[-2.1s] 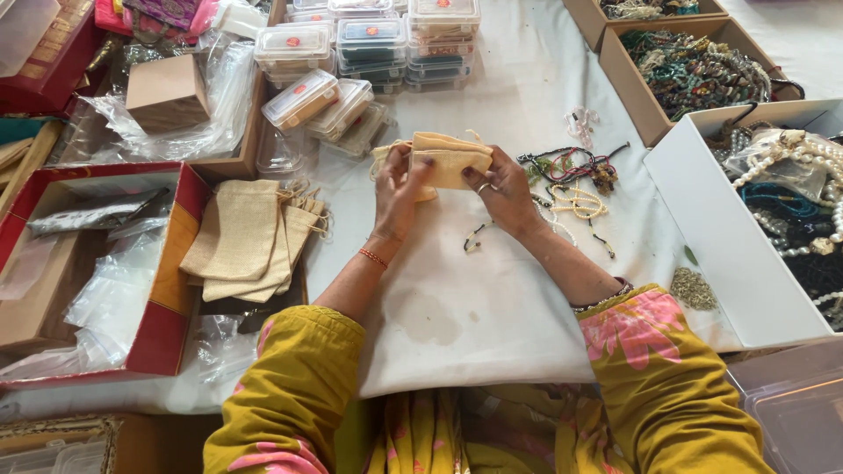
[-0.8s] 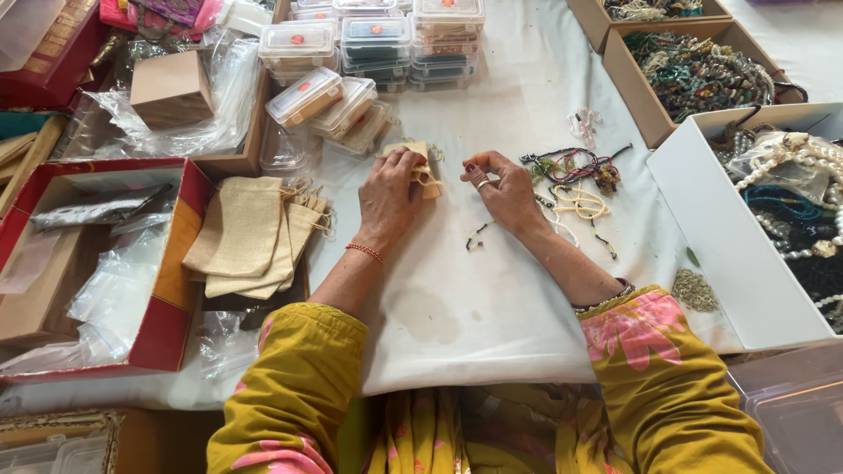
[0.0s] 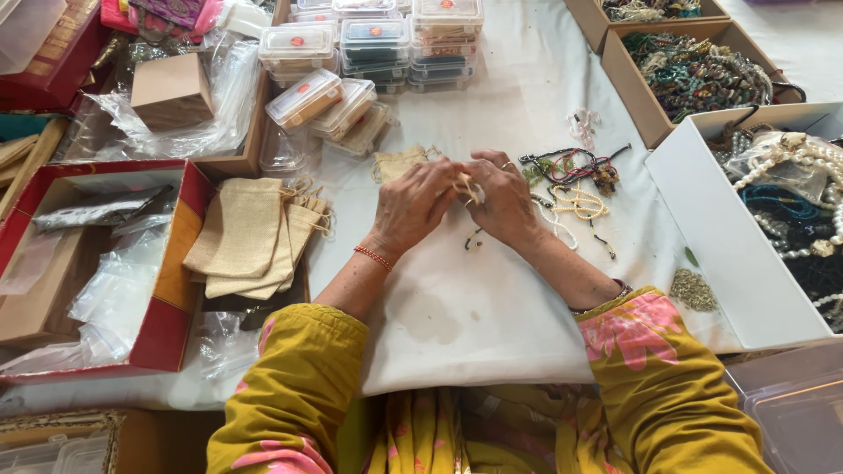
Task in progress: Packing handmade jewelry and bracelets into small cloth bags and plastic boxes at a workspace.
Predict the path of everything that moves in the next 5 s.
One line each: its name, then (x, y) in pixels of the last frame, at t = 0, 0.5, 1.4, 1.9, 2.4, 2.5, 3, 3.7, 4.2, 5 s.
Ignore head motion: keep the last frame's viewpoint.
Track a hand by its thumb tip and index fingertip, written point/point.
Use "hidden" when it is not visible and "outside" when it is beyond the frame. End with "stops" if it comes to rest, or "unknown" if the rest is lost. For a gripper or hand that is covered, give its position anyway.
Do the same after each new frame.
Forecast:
folded stack of beige cloth pouches: (465, 183) (480, 156) (477, 165) (484, 155) stops
beige drawstring pouch bundle: (399, 166) (411, 171) (420, 167) (448, 182) (453, 176) (449, 177) (464, 180) (458, 185) (453, 181) (450, 183)
left hand: (457, 188)/(456, 163) (437, 197)/(419, 162) (407, 171)/(376, 115) (425, 189)/(434, 141) (449, 176)/(441, 168) (447, 174)/(439, 169) (440, 169)/(437, 149) (452, 176)/(440, 150) (447, 169)/(443, 159) (441, 177)/(446, 171)
right hand: (460, 192)/(459, 163) (481, 158)/(503, 139) (468, 175)/(472, 151) (456, 191)/(461, 161) (463, 171)/(470, 157) (465, 170)/(470, 158) (481, 158)/(481, 151) (472, 164)/(478, 157) (468, 171)/(472, 164) (469, 176)/(469, 168)

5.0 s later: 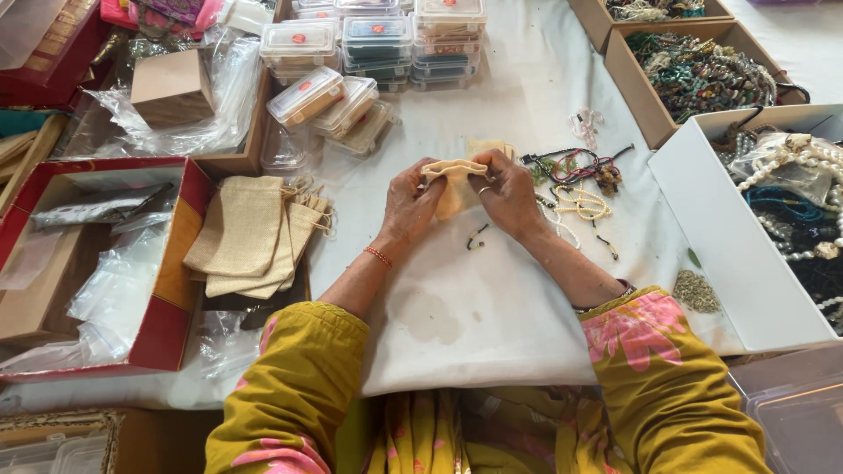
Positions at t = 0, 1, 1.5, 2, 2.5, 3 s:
beige drawstring pouch bundle: (453, 183) (459, 176) (459, 178) (451, 175) (447, 188) (436, 179)
left hand: (444, 177)/(449, 171) (449, 180)/(448, 166) (449, 179)/(451, 170) (449, 178)/(455, 171) (443, 180)/(454, 175) (428, 166)/(439, 167)
right hand: (472, 176)/(472, 168) (470, 177)/(473, 165) (468, 180)/(471, 162) (475, 172)/(475, 163) (485, 185)/(464, 169) (455, 194)/(451, 167)

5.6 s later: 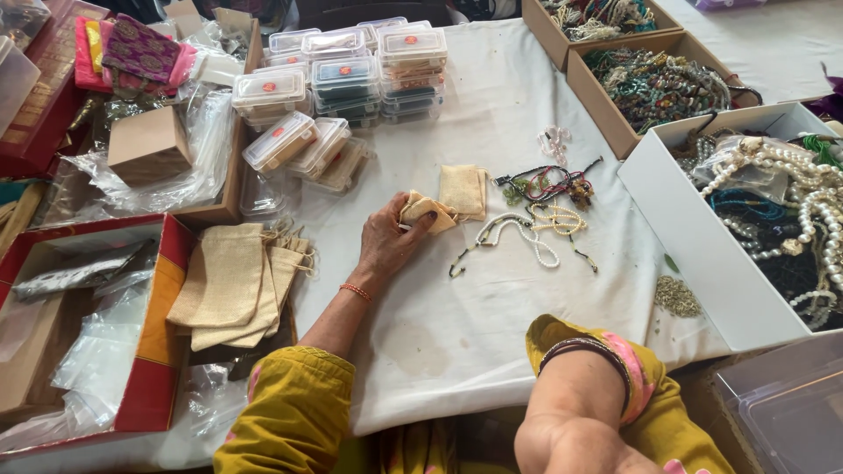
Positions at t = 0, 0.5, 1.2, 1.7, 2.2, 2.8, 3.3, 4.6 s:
beige drawstring pouch bundle: (427, 212) (427, 211) (427, 211) (426, 210) (420, 209) (419, 208) (419, 203) (371, 206)
left hand: (435, 215)/(422, 203) (437, 215)/(424, 203) (438, 215)/(423, 204) (433, 208)/(424, 201) (424, 202)/(415, 197) (424, 210)/(423, 196) (421, 200)/(415, 191) (383, 215)/(388, 190)

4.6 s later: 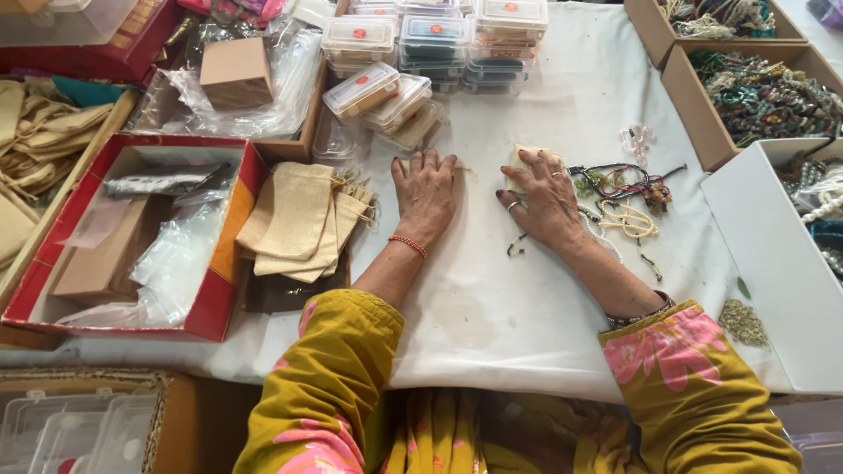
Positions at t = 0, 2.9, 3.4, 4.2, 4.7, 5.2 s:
clear plastic box with hinged lid: hidden hidden hidden (314, 236) (498, 162) (489, 165)
right hand: (501, 196)/(504, 167) (498, 195)/(498, 177) (497, 196)/(497, 178) (499, 196)/(498, 177) (501, 198)/(503, 173) (505, 197)/(508, 184)

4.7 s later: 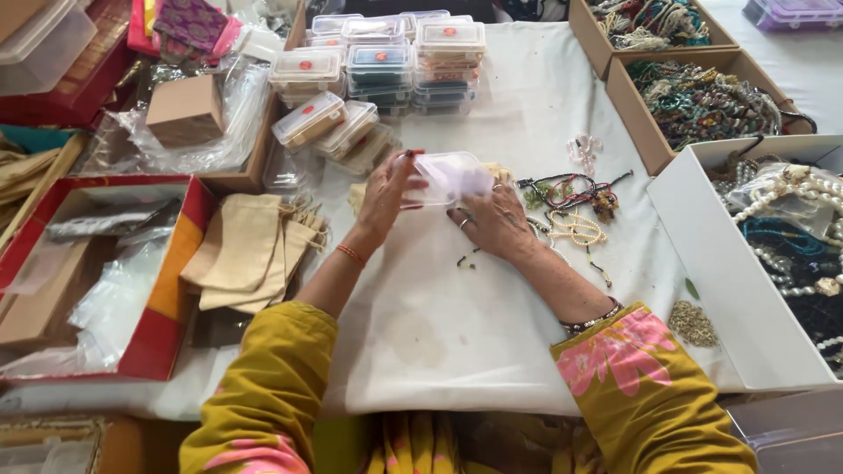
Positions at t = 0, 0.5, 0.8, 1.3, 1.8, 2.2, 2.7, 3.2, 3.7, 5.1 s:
folded stack of beige cloth pouches: (493, 180) (493, 180) (493, 180) (482, 183) (484, 185) (507, 173) (479, 209) (453, 187) (451, 196) (448, 216)
clear plastic box with hinged lid: (445, 179) (437, 182) (426, 186) (424, 191) (421, 197) (416, 187) (416, 187) (416, 187) (441, 189) (453, 207)
left hand: (402, 158)/(418, 156) (391, 169)/(387, 144) (388, 190)/(396, 157) (397, 191)/(368, 143) (391, 190)/(364, 137) (445, 211)/(462, 178) (451, 222)/(465, 195) (432, 189)/(427, 167) (412, 182)/(412, 162) (425, 201)/(424, 163)
right hand: (453, 214)/(454, 190) (457, 212)/(460, 200) (456, 216)/(464, 196) (471, 202)/(476, 180) (477, 199)/(481, 179) (546, 165)/(535, 153) (506, 175)/(490, 175) (484, 187)/(482, 172) (480, 187)/(478, 177) (466, 198)/(470, 185)

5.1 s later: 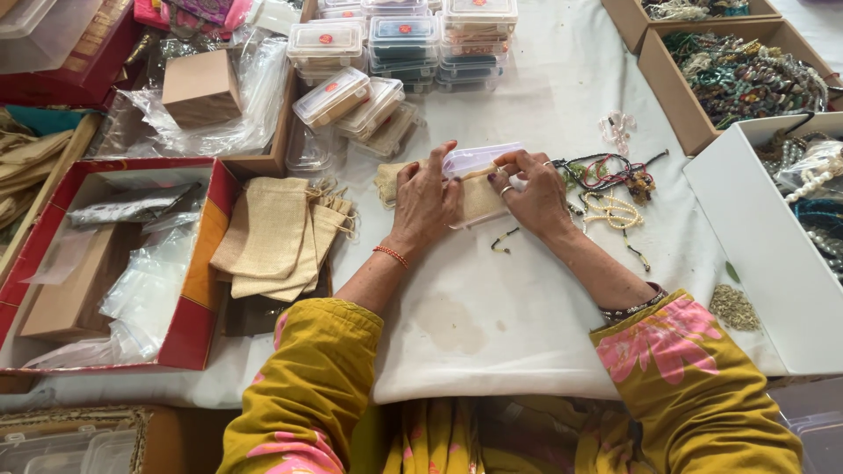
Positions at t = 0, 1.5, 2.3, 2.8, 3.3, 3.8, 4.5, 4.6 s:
folded stack of beige cloth pouches: (479, 196) (487, 196) (477, 175) (476, 172) stops
clear plastic box with hinged lid: (481, 187) (490, 188) (476, 172) (476, 169) stops
left hand: (453, 181)/(453, 140) (491, 220)/(481, 143) (462, 172)/(455, 144) (470, 179)/(452, 154) (475, 183)/(449, 164) (468, 178)/(469, 156) (469, 178)/(463, 142) (463, 168)/(446, 126)
right hand: (493, 177)/(497, 164) (528, 171)/(525, 147) (491, 181)/(495, 147) (489, 181)/(494, 141) (489, 180)/(496, 144) stops

